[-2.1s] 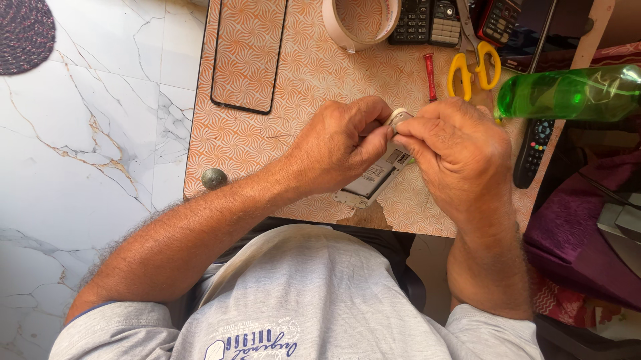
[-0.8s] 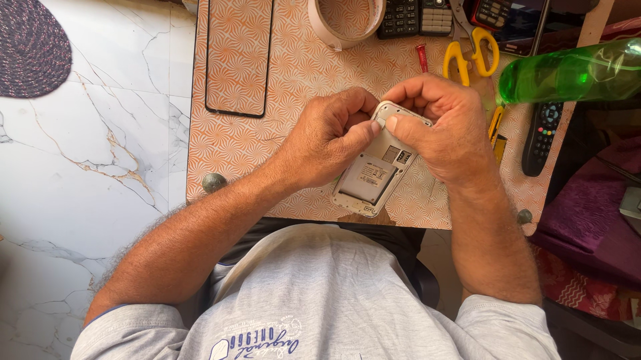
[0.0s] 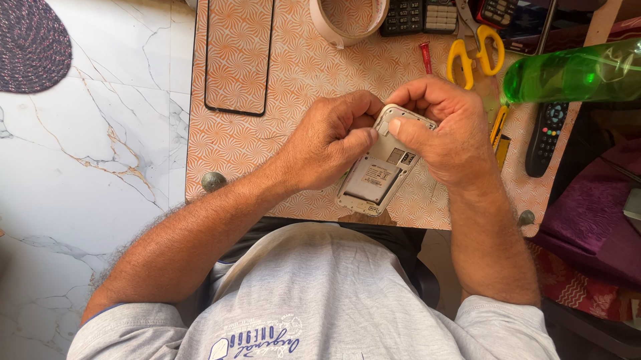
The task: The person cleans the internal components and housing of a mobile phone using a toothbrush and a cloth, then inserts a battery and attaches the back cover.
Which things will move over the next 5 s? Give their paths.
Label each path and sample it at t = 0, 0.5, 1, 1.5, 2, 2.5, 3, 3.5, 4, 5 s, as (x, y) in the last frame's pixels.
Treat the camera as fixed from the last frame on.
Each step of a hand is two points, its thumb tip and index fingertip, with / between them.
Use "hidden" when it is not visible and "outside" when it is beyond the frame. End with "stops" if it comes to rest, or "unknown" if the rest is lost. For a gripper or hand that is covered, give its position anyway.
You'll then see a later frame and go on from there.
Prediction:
white smartphone without back cover: (385, 160) (384, 159) (383, 159) (382, 159) (385, 160) (383, 160) (388, 138) (394, 98) (390, 93) (404, 115)
left hand: (366, 134)/(384, 121) (368, 134)/(384, 123) (367, 136)/(380, 125) (372, 136)/(378, 128) (376, 139)/(372, 133) (372, 135)/(373, 130) (371, 123)/(373, 103) (375, 121)/(376, 69) (371, 118)/(374, 66) (382, 122)/(384, 61)
right hand: (394, 122)/(389, 104) (391, 130)/(389, 104) (393, 127)/(388, 106) (388, 126)/(388, 108) (385, 129)/(385, 112) (385, 125)/(385, 110) (405, 114)/(422, 100) (384, 112)/(388, 100) (379, 109)/(384, 101) (412, 119)/(432, 101)

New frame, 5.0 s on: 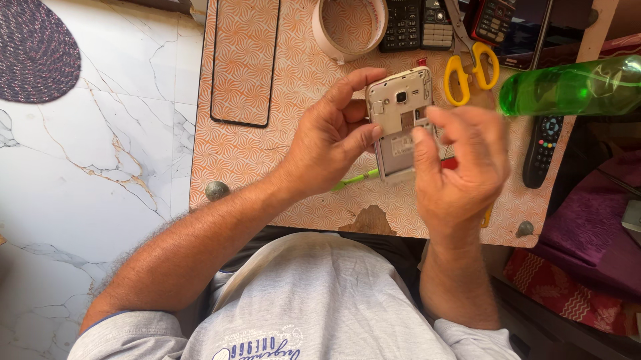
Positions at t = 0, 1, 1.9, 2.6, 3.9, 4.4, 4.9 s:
white smartphone without back cover: (403, 124) (381, 111) (384, 111) (383, 112) (380, 113) (389, 119) (385, 124)
left hand: (381, 130)/(383, 72) (370, 125)/(370, 75) (368, 122)/(370, 70) (369, 120)/(371, 71) (366, 113)/(362, 65) (361, 109)/(364, 70) (356, 100)/(361, 86)
right hand: (410, 127)/(429, 110) (376, 111)/(379, 100) (376, 107)/(377, 98) (374, 107)/(375, 97) (370, 112)/(363, 92) (387, 100)/(405, 55) (384, 109)/(403, 63)

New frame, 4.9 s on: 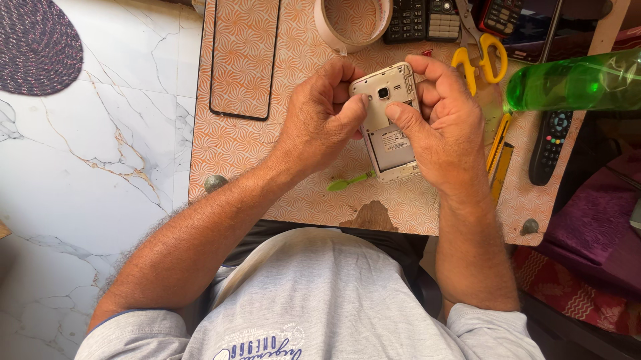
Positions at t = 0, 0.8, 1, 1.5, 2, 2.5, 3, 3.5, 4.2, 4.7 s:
white smartphone without back cover: (391, 121) (390, 122) (391, 122) (399, 120) (394, 101) (392, 88) (393, 85) (388, 103) (398, 107) (403, 111)
tiny white plastic cover piece: hidden hidden hidden hidden hidden hidden (375, 98) (383, 95) (419, 116) (435, 120)
left hand: (361, 96)/(366, 82) (362, 99)/(367, 82) (363, 99)/(368, 81) (371, 118)/(376, 62) (376, 118)/(377, 60) (370, 112)/(374, 56) (370, 113)/(375, 57) (371, 114)/(375, 58) stops
right hand: (389, 106)/(410, 58) (389, 106)/(409, 59) (389, 107)/(409, 60) (400, 102)/(421, 56) (386, 115)/(390, 94) (380, 111)/(383, 97) (376, 104)/(382, 102) (385, 103)/(393, 82) (416, 123)/(437, 103) (428, 124)/(449, 119)

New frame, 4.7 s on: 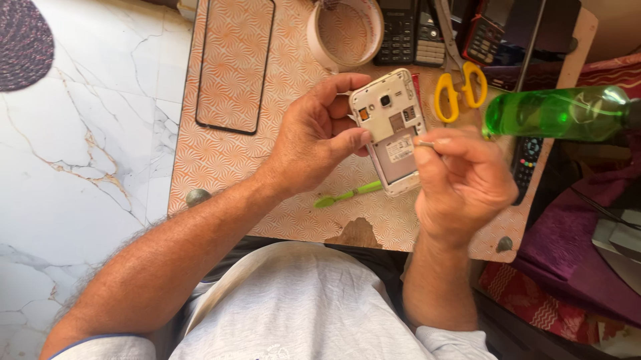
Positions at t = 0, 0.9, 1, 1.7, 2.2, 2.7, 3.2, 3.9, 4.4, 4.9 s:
white smartphone without back cover: (394, 131) (397, 131) (397, 131) (394, 135) (394, 138) (396, 138) (391, 129) (387, 125) (404, 147) (424, 161)
tiny white plastic cover piece: (426, 143) (457, 152) (476, 140) (470, 131) (458, 138) (458, 139) (406, 140) (456, 164) (444, 142) (470, 168)
left hand: (366, 133)/(368, 81) (370, 139)/(375, 85) (368, 138)/(373, 85) (367, 140)/(371, 88) (367, 142)/(374, 86) (371, 142)/(377, 88) (368, 141)/(374, 88) (357, 134)/(359, 61) (378, 143)/(379, 126) (372, 137)/(402, 150)
right hand: (419, 146)/(440, 144) (451, 162)/(462, 145) (479, 156)/(483, 141) (473, 146)/(476, 133) (461, 153)/(468, 144) (458, 155)/(466, 148) (402, 147)/(416, 132) (442, 172)/(459, 161) (443, 151)/(455, 142) (461, 175)/(479, 165)

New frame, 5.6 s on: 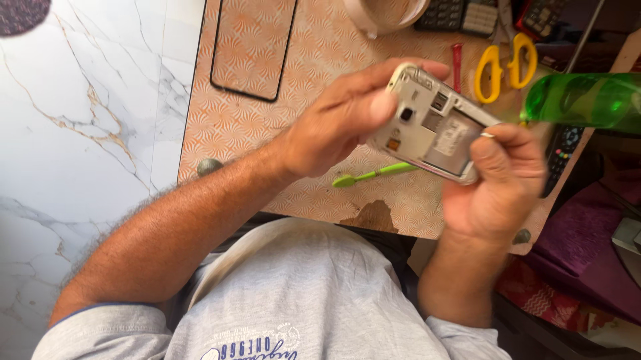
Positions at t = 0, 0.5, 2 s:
white smartphone without back cover: (436, 125) (376, 73) (410, 140)
tiny white plastic cover piece: (487, 135) (530, 127) (469, 137)
left hand: (394, 111)/(433, 75) (370, 68)/(407, 45) (407, 146)/(419, 118)
right hand: (486, 147)/(495, 139) (524, 136)/(527, 127) (473, 143)/(481, 137)

